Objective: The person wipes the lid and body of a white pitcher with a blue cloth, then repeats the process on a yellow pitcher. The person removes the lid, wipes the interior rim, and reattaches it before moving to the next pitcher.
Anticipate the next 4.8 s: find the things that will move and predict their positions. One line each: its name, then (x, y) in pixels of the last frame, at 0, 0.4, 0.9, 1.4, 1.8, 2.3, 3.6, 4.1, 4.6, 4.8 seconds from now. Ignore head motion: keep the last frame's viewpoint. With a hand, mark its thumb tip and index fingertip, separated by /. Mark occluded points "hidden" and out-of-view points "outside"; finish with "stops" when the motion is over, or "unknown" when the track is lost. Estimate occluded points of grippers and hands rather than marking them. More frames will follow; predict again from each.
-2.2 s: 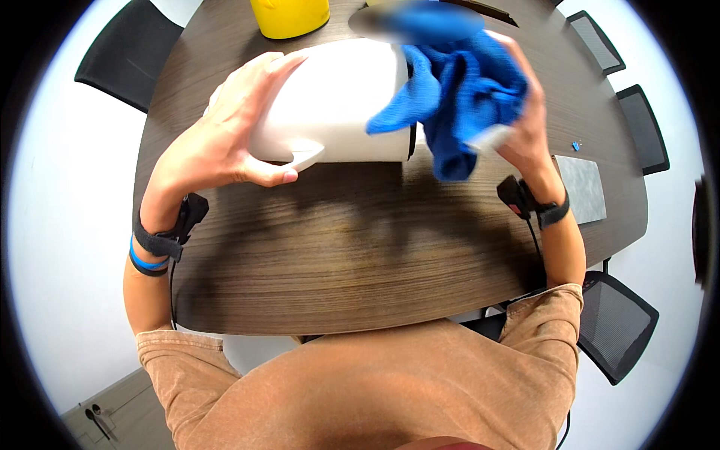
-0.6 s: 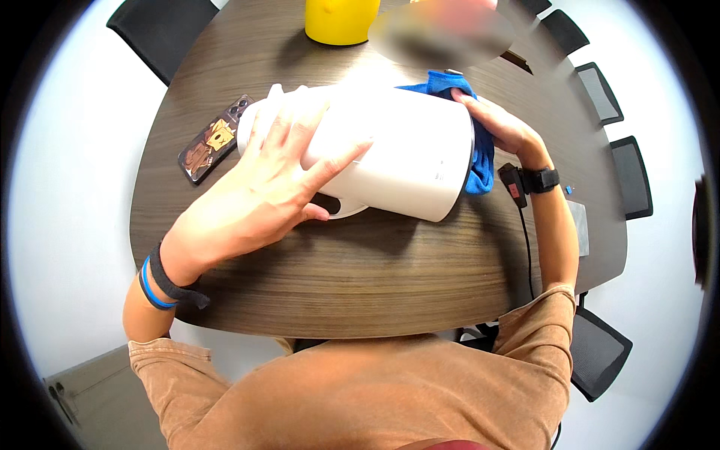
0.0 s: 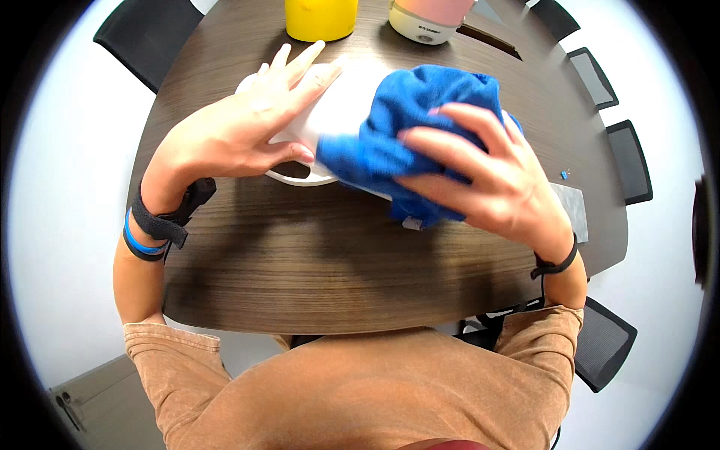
white pitcher: (343, 112) (362, 100) (352, 103) (350, 133) (353, 131) (338, 125) (451, 88) (455, 72) (465, 68) (458, 69)
blue cloth: (416, 141) (416, 177) (446, 139) (451, 85) (477, 117) (497, 145) stops
left hand: (307, 150)/(338, 68) (321, 175)/(351, 75) (281, 162)/(329, 75) (274, 187)/(336, 115) (275, 192)/(338, 111) (264, 165)/(245, 86) (432, 117)/(472, 20) (438, 106)/(490, 34) (427, 115)/(475, 38) (388, 40)/outside
right hand: (439, 193)/(412, 173) (422, 235)/(393, 203) (445, 166)/(426, 143) (460, 79)/(437, 55) (484, 124)/(470, 78) (394, 152)/(381, 75) (431, 180)/(508, 70) (434, 154)/(509, 65) (446, 88)/outside (457, 79)/outside

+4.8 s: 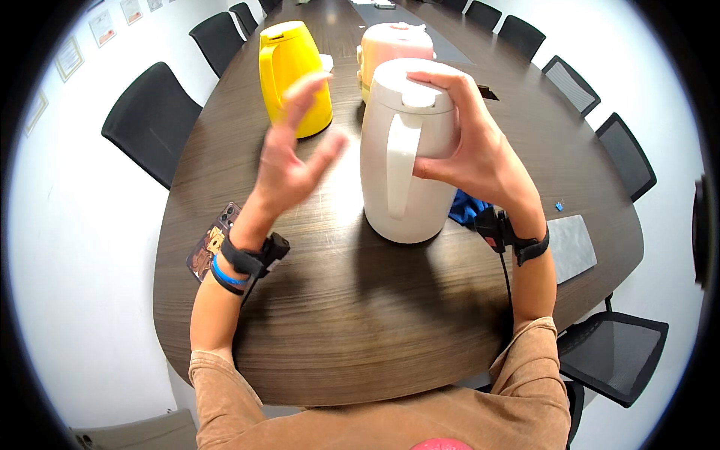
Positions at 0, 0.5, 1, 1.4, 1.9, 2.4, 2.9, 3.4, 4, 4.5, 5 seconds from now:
white pitcher: (409, 152) (421, 151) (414, 160) (405, 157) (407, 161) (414, 169) (402, 120) (481, 120) (477, 116) (463, 80) (463, 80)
yellow pitcher: (295, 79) (295, 85) (295, 158) (242, 231) (209, 200) (200, 201) (234, 209) (238, 212) (304, 201) (311, 193) (319, 185)
yellow pitcher lid: (282, 30) (281, 32) (271, 85) (188, 182) (155, 146) (146, 153) (188, 154) (191, 160) (271, 122) (272, 111) (294, 106)
left hand: (345, 140)/(323, 78) (282, 67)/(280, 73) (256, 171)/(250, 181) (227, 285)/(179, 268) (184, 231)/(153, 225) (175, 225)/(150, 221) (213, 258)/(176, 228) (214, 267)/(176, 238) (271, 255)/(241, 194) (266, 200)/(253, 126) (258, 173)/(268, 110)
right hand: (414, 160)/(413, 71) (402, 162)/(411, 78) (404, 158)/(414, 76) (415, 166)/(425, 80) (416, 172)/(426, 84) (419, 168)/(421, 87) (404, 103)/(415, 41) (475, 92)/(501, 51) (485, 85)/(504, 49) (366, 184)/(316, 103) (373, 154)/(363, 95)

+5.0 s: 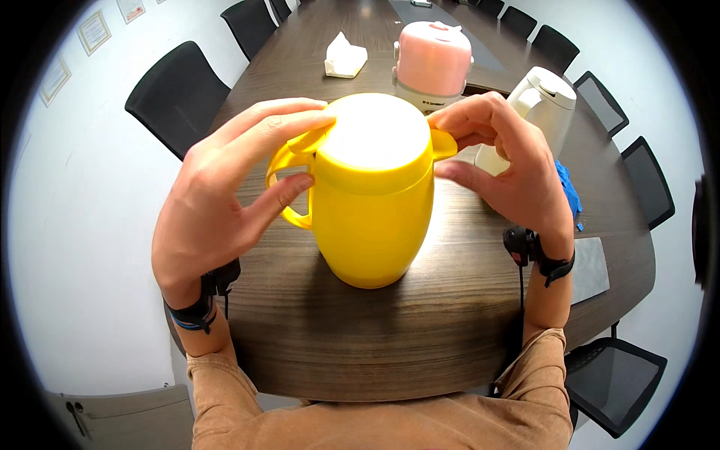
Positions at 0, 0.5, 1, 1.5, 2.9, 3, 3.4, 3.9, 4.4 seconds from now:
yellow pitcher: (372, 202) (373, 205) (374, 206) (372, 211) (371, 213) (372, 213) (370, 192) (360, 162) (342, 138)
yellow pitcher lid: (375, 133) (376, 131) (376, 134) (359, 149) (367, 127) (373, 124) (443, 72) (434, 188) (418, 230)
left hand: (311, 185)/(329, 120) (382, 232)/(345, 79) (376, 221)/(340, 88) (379, 223)/(350, 99) (379, 219)/(335, 73) (379, 218)/(338, 73) (385, 188)/(334, 52) (391, 174)/(382, 77) (423, 265)/(414, 223)
right hand: (433, 180)/(429, 118) (400, 189)/(407, 97) (354, 173)/(348, 97) (321, 167)/(326, 115) (343, 173)/(326, 74) (349, 170)/(341, 77) (438, 97)/(431, 2) (426, 185)/(428, 135) (406, 244)/(411, 166)

